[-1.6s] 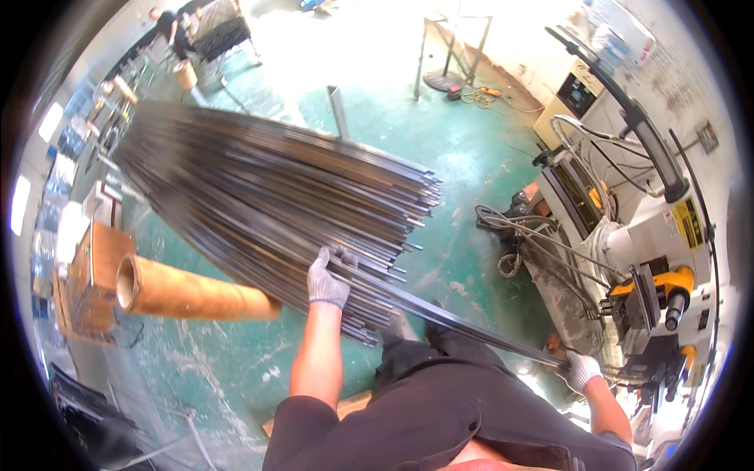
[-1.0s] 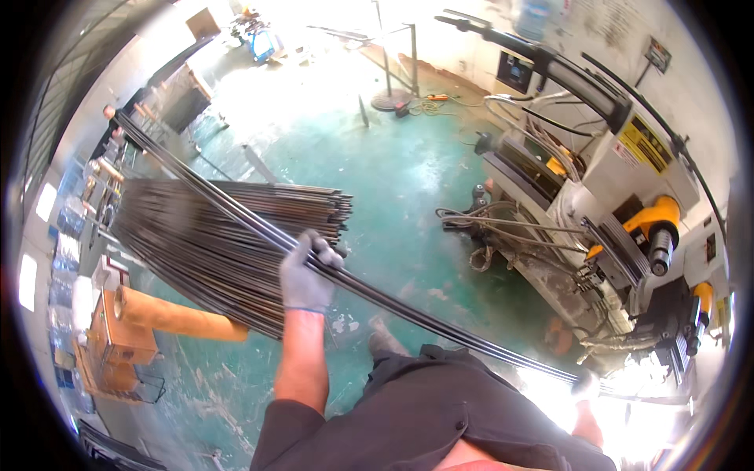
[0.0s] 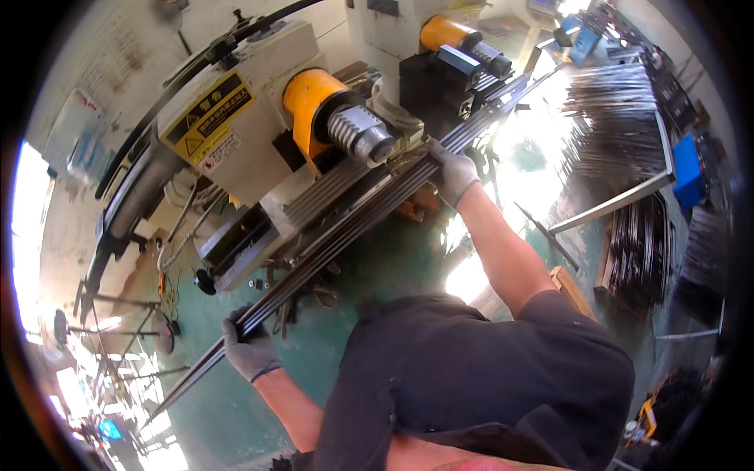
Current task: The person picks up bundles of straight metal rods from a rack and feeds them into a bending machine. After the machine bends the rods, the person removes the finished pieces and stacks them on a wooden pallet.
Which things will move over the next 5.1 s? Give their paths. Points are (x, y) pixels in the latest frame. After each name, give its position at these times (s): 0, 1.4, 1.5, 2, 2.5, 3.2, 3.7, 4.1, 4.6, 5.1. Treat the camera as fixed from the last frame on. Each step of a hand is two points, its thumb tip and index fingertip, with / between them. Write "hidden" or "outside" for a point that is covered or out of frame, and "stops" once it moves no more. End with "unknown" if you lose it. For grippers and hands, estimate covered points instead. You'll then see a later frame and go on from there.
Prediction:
bundle of dark metal rods: (353, 224) (333, 207) (328, 207) (313, 231) (263, 270) (254, 279) (291, 260) (386, 232) stops
left hand: (221, 324)/(232, 313) (225, 280)/(233, 269) (228, 277)/(237, 265) (249, 265)/(259, 250) (164, 368)/(165, 356) (159, 377)/(161, 365) (156, 381)/(158, 367) (195, 365)/(205, 352) (310, 273)/(320, 267) (309, 249)/(318, 245)
right hand: (434, 142)/(428, 147) (444, 101)/(441, 105) (433, 108)/(431, 113) (463, 104)/(458, 102) (477, 198)/(476, 188) (449, 249)/(455, 248) (436, 257)/(437, 260) (440, 260)/(442, 260) (463, 215)/(464, 221) (466, 241)/(463, 246)

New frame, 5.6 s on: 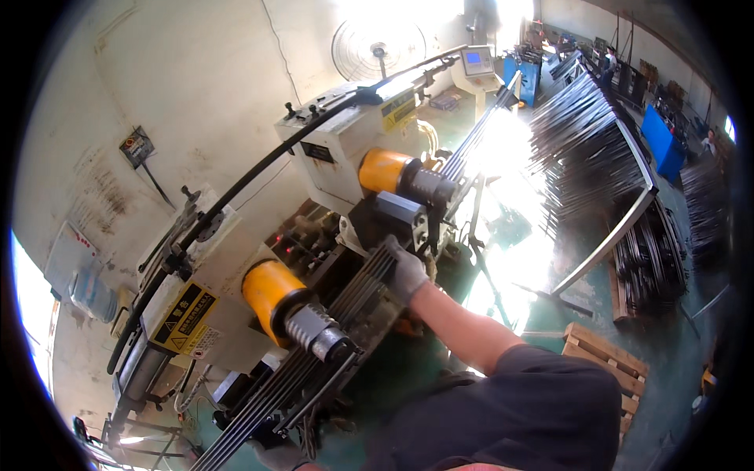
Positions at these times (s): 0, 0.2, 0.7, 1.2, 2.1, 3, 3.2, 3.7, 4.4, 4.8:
bundle of dark metal rods: (368, 283) (355, 285) (345, 287) (342, 287) (337, 283) (342, 294) (339, 299) (325, 308) (328, 310) (327, 304)
left hand: (258, 427)/(256, 416) (235, 425)/(232, 415) (175, 416)/(163, 409) (109, 339)/(107, 323) (162, 230)/(150, 205) (135, 194)/(138, 182) (119, 193)/(128, 185) (123, 291)/(115, 267) (129, 304)/(119, 283) (141, 307)/(127, 281)
right hand: (392, 239)/(382, 246) (382, 235)/(373, 240) (374, 238)/(367, 241) (370, 237)/(365, 242) (372, 237)/(367, 244) (373, 237)/(368, 239) (372, 238)/(366, 242) (363, 253)/(357, 261) (366, 252)/(363, 251) (360, 257)/(358, 253)

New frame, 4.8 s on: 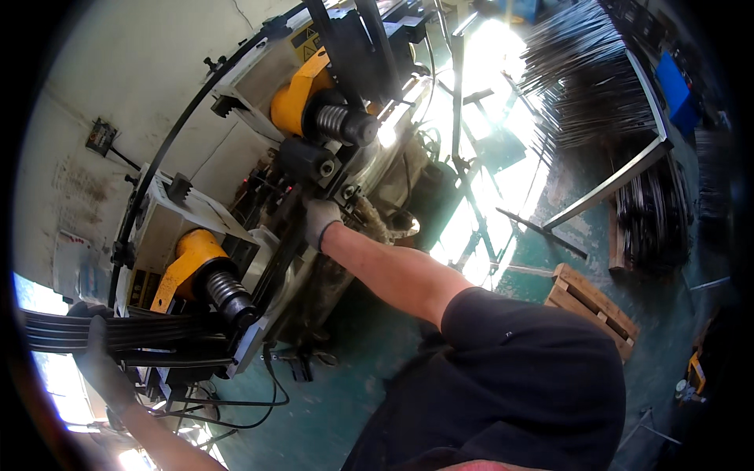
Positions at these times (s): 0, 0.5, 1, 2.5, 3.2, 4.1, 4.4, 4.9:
bundle of dark metal rods: (289, 245) (366, 275) (624, 247) hidden hidden hidden hidden hidden
left hand: (93, 319)/(83, 301) (104, 372)/(94, 354) (386, 304)/(385, 293) (486, 313)/(478, 311) outside outside outside outside
right hand: (299, 201)/(299, 197) (378, 219)/(375, 224) (633, 194)/(625, 202) (566, 99)/(559, 90) (387, 389)/(375, 383) outside outside outside

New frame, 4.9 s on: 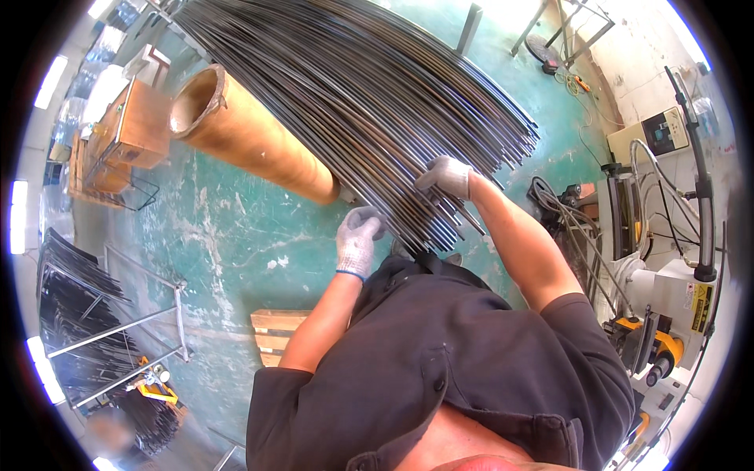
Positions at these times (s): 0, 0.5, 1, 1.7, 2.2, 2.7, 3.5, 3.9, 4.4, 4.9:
bundle of dark metal rods: (359, 124) (362, 122) (360, 120) (355, 135) (369, 134) (436, 205) (615, 319) (627, 327) stops
left hand: (376, 218)/(376, 211) (391, 202)/(393, 195) (402, 211)/(403, 204) (391, 217)/(392, 210) (374, 133)/(389, 136) (443, 173)/(442, 181) (661, 187)/(662, 195) (644, 212)/(644, 223) (641, 196)/(642, 207) (644, 231)/(643, 239)
right hand: (419, 184)/(423, 187) (416, 191)/(429, 182) (416, 194)/(422, 188) (412, 181)/(421, 192) (513, 306)/(525, 303) (537, 356)/(537, 359) (566, 410)/(567, 404) (614, 391)/(612, 385) (613, 403)/(611, 398) (617, 397)/(612, 392)

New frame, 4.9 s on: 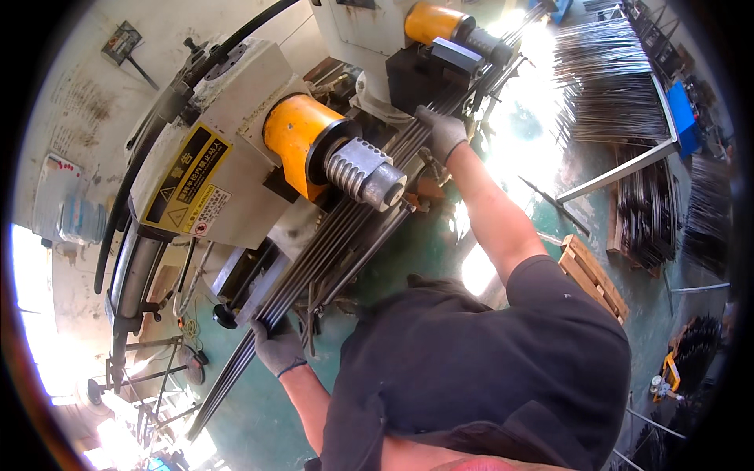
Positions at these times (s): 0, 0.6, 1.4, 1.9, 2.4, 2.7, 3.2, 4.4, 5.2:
bundle of dark metal rods: (351, 214) (343, 233) (292, 291) (286, 306) (329, 255) (389, 225) (389, 225) (357, 154) (355, 152)
left hand: (249, 320)/(254, 305) (259, 317)/(262, 301) (238, 398)/(238, 379) (201, 424)/(203, 410) (196, 428)/(202, 415) (237, 419)/(247, 407) (351, 302)/(347, 298) (214, 345)/(221, 319) (75, 308)/(81, 288)
right hand: (423, 103)/(421, 112) (403, 140)/(401, 139) (466, 118)/(460, 115) (497, 270)/(500, 265) (462, 241)/(462, 246) (460, 228)/(461, 234) (468, 204)/(471, 212) (415, 89)/(406, 92) (403, 93)/(396, 98)

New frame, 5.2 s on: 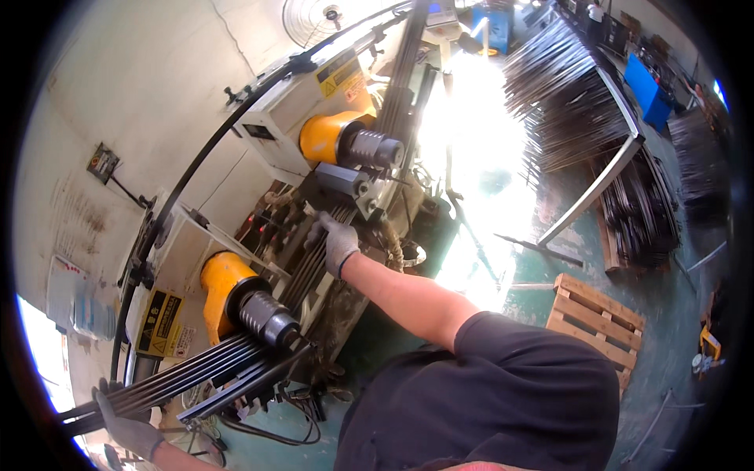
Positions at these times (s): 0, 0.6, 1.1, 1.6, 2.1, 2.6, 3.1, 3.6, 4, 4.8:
bundle of dark metal rods: (315, 259) (298, 263) (297, 258) (290, 269) (304, 270) (320, 279) (324, 288) (322, 291) (323, 284) (577, 259)
left hand: (97, 394)/(100, 382) (105, 247)/(95, 229) (107, 241)/(105, 238) (100, 258)/(91, 241) (74, 243)/(76, 222) (94, 297)/(88, 279) (97, 314)/(94, 299) unknown
right hand: (321, 211)/(317, 217) (316, 212)/(312, 220) (313, 213)/(308, 221) (310, 217)/(306, 227) (319, 214)/(314, 218) (325, 225)/(321, 229) (327, 229)/(324, 233) (332, 222)/(327, 225) (342, 219)/(338, 224) (612, 187)/(608, 196)

